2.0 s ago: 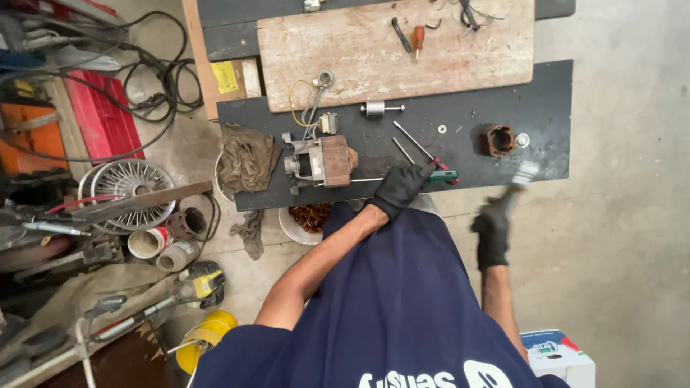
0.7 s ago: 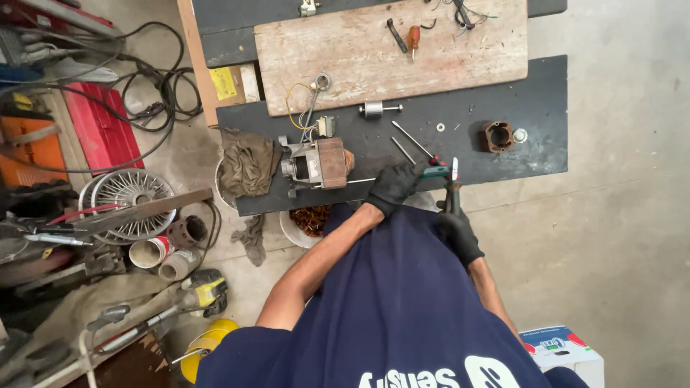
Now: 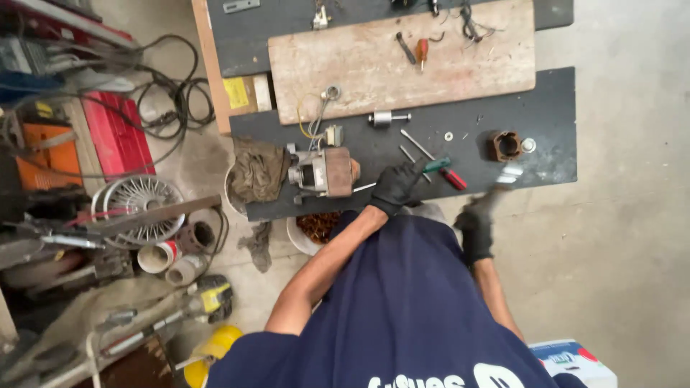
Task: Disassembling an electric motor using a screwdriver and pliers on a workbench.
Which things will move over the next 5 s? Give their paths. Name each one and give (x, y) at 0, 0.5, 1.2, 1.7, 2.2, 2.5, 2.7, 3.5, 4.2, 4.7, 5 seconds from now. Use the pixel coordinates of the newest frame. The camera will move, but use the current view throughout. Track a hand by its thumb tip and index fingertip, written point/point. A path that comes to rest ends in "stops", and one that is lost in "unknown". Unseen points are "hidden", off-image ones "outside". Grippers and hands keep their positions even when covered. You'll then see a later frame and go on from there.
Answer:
green-handled screwdriver: (423, 169) (429, 178) (425, 182) (423, 181) (422, 190) (419, 186) (417, 189) (419, 195) (414, 194) (407, 197) (402, 198)
black-handled pliers: (499, 190) (465, 193) (503, 197) (461, 197) (467, 200) (467, 200) (447, 203) (462, 220) (466, 219) (444, 211) (432, 215)
left hand: (420, 175)/(426, 156) (426, 188)/(433, 169) (424, 192)/(431, 171) (425, 195)/(429, 175) (423, 194)/(426, 177) (419, 196)/(418, 185) (420, 192)/(417, 189) (417, 199)/(419, 186) (412, 196)/(411, 186) (410, 195)/(406, 187) (408, 198)/(403, 190)
right hand: (467, 212)/(460, 211) (445, 222)/(451, 203) (476, 212)/(473, 209) (439, 223)/(442, 210) (443, 228)/(445, 224) (445, 229)/(446, 228) (434, 228)/(433, 226) (442, 248)/(446, 244) (448, 238)/(448, 241) (423, 240)/(421, 237) (414, 244)/(415, 241)

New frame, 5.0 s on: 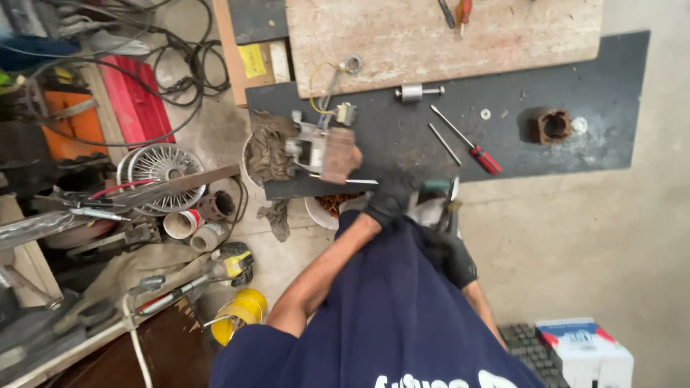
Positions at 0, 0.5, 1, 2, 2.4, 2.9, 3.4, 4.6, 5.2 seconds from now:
green-handled screwdriver: (422, 188) (420, 190) (422, 186) (417, 192) (402, 183) (407, 188) (404, 193) stops
black-handled pliers: (453, 206) (454, 205) (510, 219) (452, 207) (469, 191) (454, 198) (478, 198) (482, 215) (431, 217)
left hand: (428, 188)/(423, 179) (421, 190)/(417, 180) (421, 189)/(417, 177) (417, 187)/(411, 178) (411, 192)/(418, 180) (404, 188)/(410, 179) (402, 194)/(410, 181) (409, 191)/(398, 184) (403, 190)/(395, 190)
right hand: (433, 237)/(434, 233) (436, 241)/(439, 231) (464, 237)/(469, 225) (431, 235)/(433, 231) (440, 234)/(441, 227) (454, 230)/(451, 226) (456, 229)/(453, 226) (443, 250)/(441, 236) (438, 241)/(435, 239)

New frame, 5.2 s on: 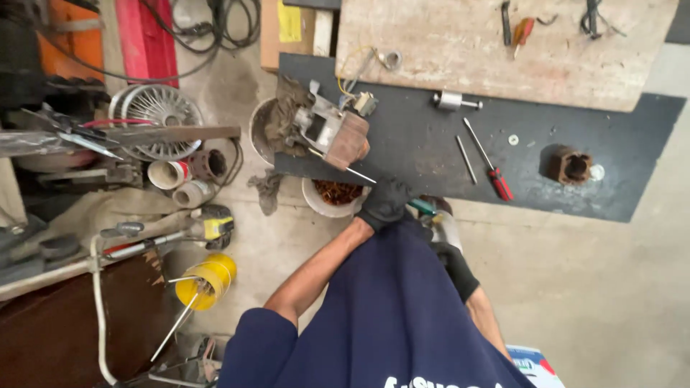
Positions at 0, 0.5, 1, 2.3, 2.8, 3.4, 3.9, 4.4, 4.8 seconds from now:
electric motor with wires: (335, 135) (335, 135) (335, 135) (330, 128) (375, 149) (420, 157) stops
green-handled screwdriver: (409, 199) (400, 197) (392, 190) (277, 108) (333, 123) (401, 122) (578, 60) (532, 78) (534, 83)
black-handled pliers: (436, 228) (481, 241) (487, 215) (389, 104) (421, 113) (513, 128) (689, 122) (677, 114) (684, 120)
left hand: (413, 196)/(405, 194) (407, 196)/(403, 186) (401, 187)/(397, 179) (287, 109)/(285, 115) (356, 119)/(346, 118) (412, 120)/(408, 127) (582, 69)/(567, 81) (533, 103)/(531, 91) (537, 117)/(534, 107)
right hand: (437, 253)/(435, 251) (445, 238)/(446, 243) (460, 234)/(470, 241) (368, 157)/(368, 146) (401, 155)/(400, 160) (496, 169)/(492, 172) (642, 152)/(625, 145) (640, 148)/(619, 136) (643, 153)/(621, 139)

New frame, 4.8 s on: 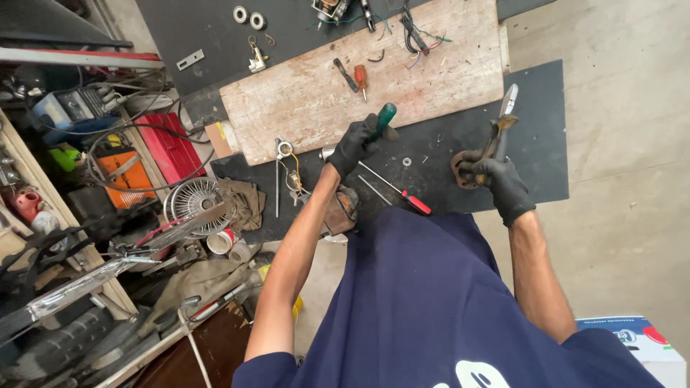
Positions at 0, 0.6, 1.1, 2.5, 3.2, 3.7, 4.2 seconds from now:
green-handled screwdriver: (378, 125) (407, 158) (408, 164) (403, 164) (405, 159) (395, 156) (390, 157)
black-handled pliers: (503, 123) (499, 147) (472, 163) (503, 168) (516, 144) (460, 150) (456, 146)
left hand: (393, 153)/(391, 142) (413, 153)/(412, 158) (413, 169)/(411, 155) (408, 174)/(400, 161) (406, 166)/(400, 156) (403, 165)/(390, 151) (396, 165)/(384, 151)
right hand: (472, 170)/(460, 155) (456, 194)/(453, 182) (453, 201)/(457, 190) (456, 186)/(480, 169) (480, 175)/(477, 169) (431, 185)/(439, 177) (440, 181)/(443, 169)

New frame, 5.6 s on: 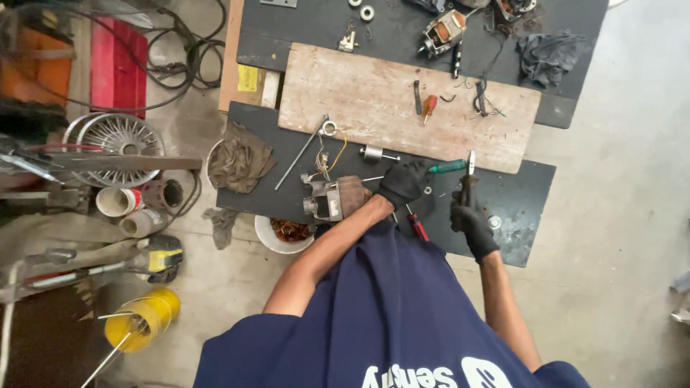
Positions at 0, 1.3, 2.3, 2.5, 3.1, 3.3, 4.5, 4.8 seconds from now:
black-handled pliers: (469, 180) (463, 177) (464, 172) (509, 170) (461, 177) (515, 170) (544, 180) (518, 166)
right hand: (452, 209)/(455, 194) (454, 210)/(446, 199) (453, 205)/(453, 187) (480, 186)/(478, 187) (451, 203)/(451, 194) (478, 195)/(481, 187) (488, 186)/(492, 193) (475, 181)/(474, 184)

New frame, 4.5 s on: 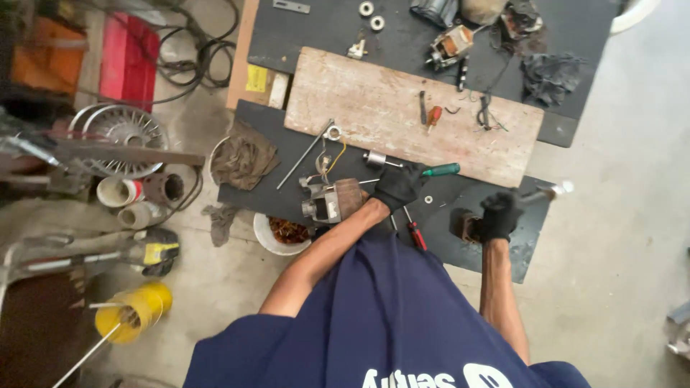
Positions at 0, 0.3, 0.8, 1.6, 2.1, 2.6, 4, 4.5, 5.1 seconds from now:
electric motor with wires: (335, 200) (335, 200) (335, 200) (335, 200) (330, 206) (333, 202) (349, 215) (342, 208) (341, 179)
green-handled screwdriver: (425, 172) (423, 168) (420, 173) (409, 164) (401, 189) (401, 189) (401, 189) (409, 200) (437, 254)
black-handled pliers: (543, 194) (518, 179) (460, 181) (473, 157) stops
left hand: (424, 181)/(419, 170) (422, 182)/(421, 166) (421, 180)/(414, 168) (413, 168)/(407, 162) (328, 190)/(319, 181) (319, 206)/(316, 204) (366, 215)/(360, 195) (337, 215)/(345, 183) (339, 171)/(341, 146)
right hand: (488, 196)/(492, 203) (476, 191)/(475, 194) (462, 199)/(457, 194) (455, 177)/(481, 173) (439, 188)/(450, 172) (351, 196)/(362, 203) (379, 226)/(378, 212) (404, 203)/(409, 191) (441, 269)/(444, 250)

